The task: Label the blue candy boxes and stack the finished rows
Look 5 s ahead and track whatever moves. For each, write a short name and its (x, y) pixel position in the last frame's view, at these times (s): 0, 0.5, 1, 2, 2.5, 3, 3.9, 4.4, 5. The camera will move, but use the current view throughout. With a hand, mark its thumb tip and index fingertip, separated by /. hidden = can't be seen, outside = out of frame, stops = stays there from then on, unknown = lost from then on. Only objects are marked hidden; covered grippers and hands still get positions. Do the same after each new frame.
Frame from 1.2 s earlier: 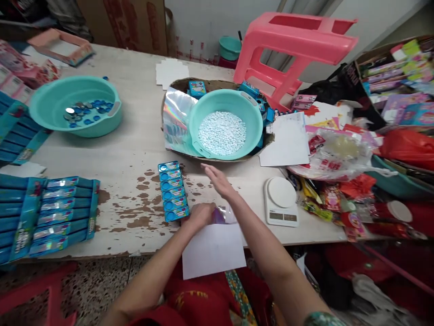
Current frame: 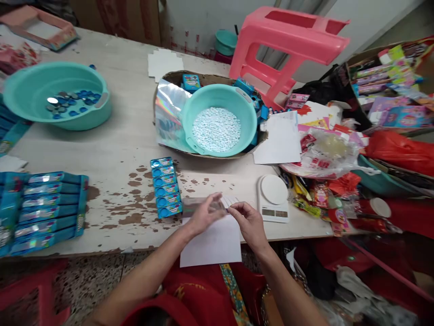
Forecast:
holographic sticker strip: (221, 210) (166, 219) (170, 213) stops
holographic sticker strip: hidden hidden hidden hidden hidden (211, 209) (167, 203) stops
left hand: (220, 206)/(221, 196) (158, 221)/(160, 220) (154, 218)/(155, 214) (211, 199)/(210, 196) (212, 198)/(213, 199) (208, 214)/(209, 215) (152, 205)/(153, 207) (150, 203)/(147, 209) (209, 198)/(208, 200)
right hand: (231, 209)/(231, 210) (171, 215)/(172, 215) (170, 210)/(179, 205) (218, 208)/(224, 197) (224, 210)/(221, 207) (212, 209)/(214, 212) (168, 199)/(178, 197) (205, 192)/(206, 186) (212, 209)/(216, 196)

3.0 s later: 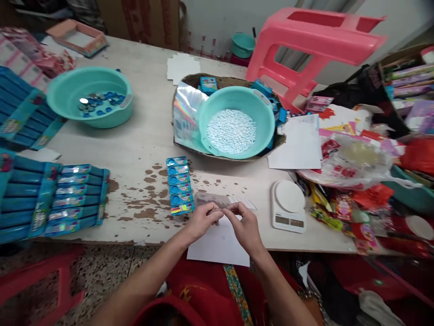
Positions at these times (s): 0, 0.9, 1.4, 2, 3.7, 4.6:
holographic sticker strip: (222, 210) (178, 200) stops
left hand: (221, 214)/(222, 215) (166, 201)/(166, 203) (164, 199)/(160, 205) (220, 199)/(219, 200) unknown
right hand: (225, 210)/(227, 213) (180, 197)/(190, 195) (218, 192)/(218, 186) (223, 210)/(227, 197) (182, 186)/(188, 182) (219, 211)/(224, 199)

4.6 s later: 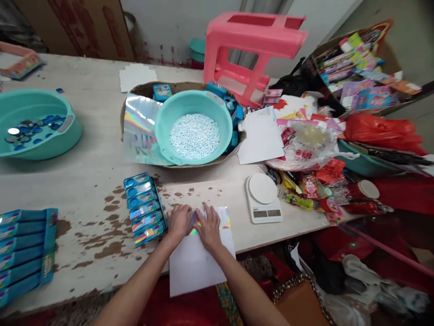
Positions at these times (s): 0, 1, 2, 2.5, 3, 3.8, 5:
holographic sticker sheet with white backing: (201, 250) (185, 262) (185, 262) (196, 252) (204, 243) (198, 243) (198, 243)
holographic sticker strip: hidden (184, 220) (143, 201) stops
holographic sticker strip: hidden hidden hidden hidden hidden (177, 207) (123, 195)
left hand: (190, 212)/(190, 212) (174, 227)/(177, 234) (116, 215)/(116, 215) (185, 214)/(187, 212) (189, 207)/(193, 207) (171, 213)/(172, 216) (108, 199)/(115, 208)
right hand: (196, 223)/(198, 210) (184, 221)/(186, 223) (169, 196)/(171, 188) (195, 223)/(202, 207) (199, 219)/(197, 210) (180, 207)/(182, 208) (128, 192)/(132, 193)

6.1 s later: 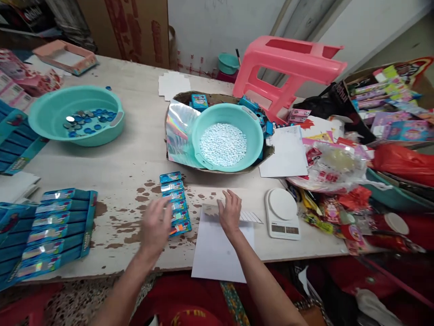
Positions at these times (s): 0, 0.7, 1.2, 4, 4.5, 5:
left hand: (173, 206)/(176, 197) (213, 207)/(213, 208) (220, 200)/(222, 195) (130, 185)/(126, 177) unknown
right hand: (216, 201)/(219, 193) (216, 220)/(219, 207) (247, 213)/(246, 214) (164, 214)/(168, 204) (162, 194)/(171, 180) (135, 182)/(141, 175)

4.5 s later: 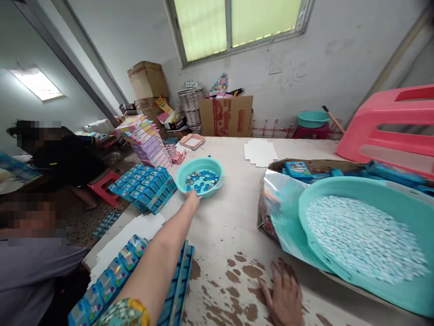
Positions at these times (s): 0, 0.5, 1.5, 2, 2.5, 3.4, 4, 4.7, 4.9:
double row of blue candy boxes: (156, 189) (153, 187) (178, 196) (217, 227) outside outside stops
right hand: (261, 284)/(272, 265) (233, 254)/(237, 244) (196, 195)/(194, 194) (253, 252)/(243, 237) outside outside outside outside outside

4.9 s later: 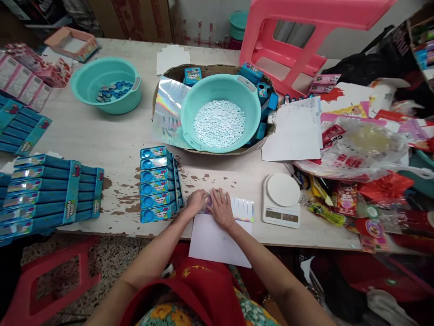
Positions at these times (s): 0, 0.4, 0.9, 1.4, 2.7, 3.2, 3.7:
holographic sticker sheet with white backing: (222, 230) (222, 228) (214, 220) (204, 227) (204, 227) (217, 229) (220, 229)
holographic sticker strip: hidden hidden (222, 205) (175, 228) (158, 213) stops
left hand: (206, 195)/(206, 199) (208, 192)/(209, 195) (208, 184)/(211, 179) (159, 234)/(162, 235) (150, 238)/(152, 238) (201, 198)/(200, 195) (201, 194)/(203, 195)
right hand: (208, 206)/(209, 192) (213, 200)/(211, 195) (228, 206)/(227, 206) (175, 233)/(176, 232) (200, 186)/(206, 176) (201, 211)/(209, 194) (206, 205)/(206, 196)

